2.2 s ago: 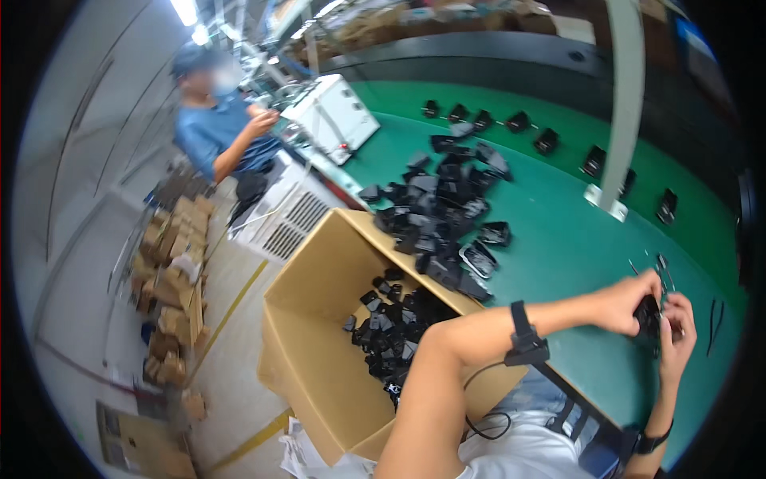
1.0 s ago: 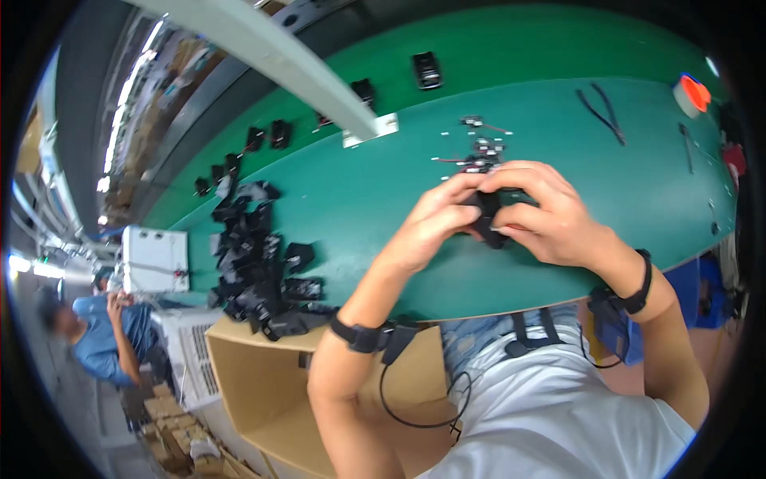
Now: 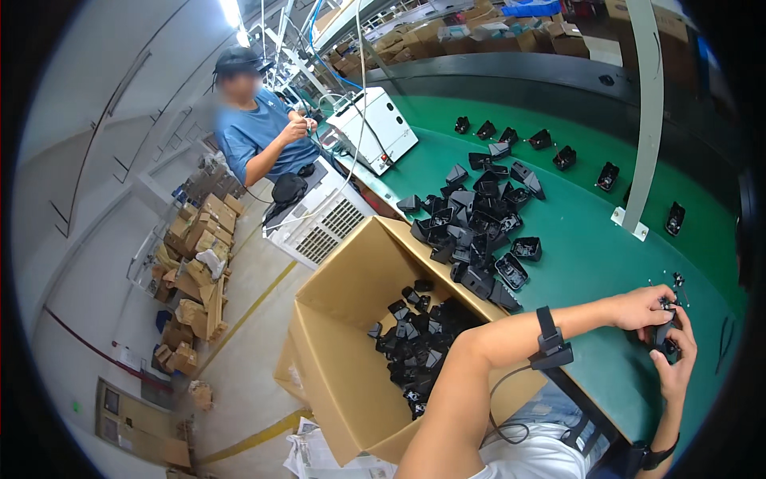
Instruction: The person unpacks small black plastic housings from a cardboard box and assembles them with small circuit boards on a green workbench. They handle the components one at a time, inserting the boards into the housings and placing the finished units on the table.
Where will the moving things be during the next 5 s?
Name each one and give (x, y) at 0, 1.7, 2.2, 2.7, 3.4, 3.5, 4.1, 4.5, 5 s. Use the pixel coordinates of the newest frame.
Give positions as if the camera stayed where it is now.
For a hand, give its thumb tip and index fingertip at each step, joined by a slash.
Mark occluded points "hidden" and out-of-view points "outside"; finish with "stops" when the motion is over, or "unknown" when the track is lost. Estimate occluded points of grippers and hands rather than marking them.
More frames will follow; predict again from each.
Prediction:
black plastic housing: (664, 334) (717, 251) stops
black plastic housing: (505, 299) (611, 305) (624, 305) (627, 312) (659, 314) (659, 315) (667, 326) stops
small circuit board with wires: hidden hidden (681, 327) (687, 319) (663, 335) (664, 336) (649, 352) (642, 352) (641, 351)
left hand: (665, 319)/(669, 303) (618, 301)/(614, 292) (616, 316)/(626, 281) (605, 327)/(632, 291) (632, 334)/(669, 300) (631, 336)/(668, 304) (650, 333)/(659, 324) (656, 322)/(653, 333) (657, 319)/(653, 333)
right hand: (654, 356)/(664, 339) (662, 343)/(671, 323) (673, 335)/(678, 323) (686, 318)/(693, 313) (663, 341)/(667, 330) (664, 341)/(667, 331) (651, 356)/(658, 351) (645, 356)/(653, 352) (642, 358)/(650, 347)

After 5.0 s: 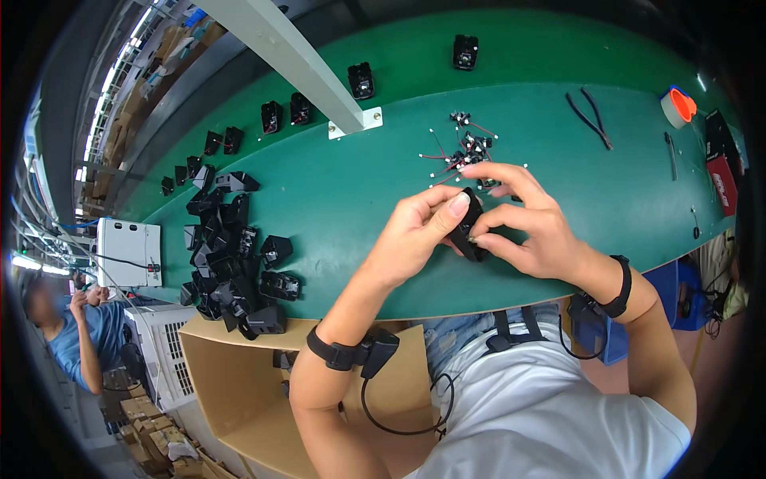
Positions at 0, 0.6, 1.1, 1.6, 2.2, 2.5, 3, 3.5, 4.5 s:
black plastic housing: (467, 225) (425, 265) (415, 218) (394, 65) stops
black plastic housing: (280, 285) (280, 285) (280, 285) (280, 285) (285, 279) (289, 277) (423, 176) (452, 194) (479, 204)
small circuit board with wires: (461, 119) (461, 119) (461, 119) (461, 119) (461, 119) (455, 116) (478, 130) (489, 187) (494, 225)
left hand: (458, 195)/(475, 202) (445, 175)/(464, 214) (360, 158)/(398, 174) (298, 307)/(269, 280) (299, 299)/(290, 288) (300, 284)/(290, 280) (436, 195)/(407, 177) (463, 226)/(441, 172) (493, 243)/(463, 148)
right hand: (484, 241)/(481, 226) (484, 249)/(473, 236) (408, 231)/(397, 217) (406, 86)/(406, 73) (485, 108)/(470, 95) (465, 120)/(452, 108) (494, 131)/(480, 119) (496, 181)/(490, 171) (496, 231)/(498, 220)

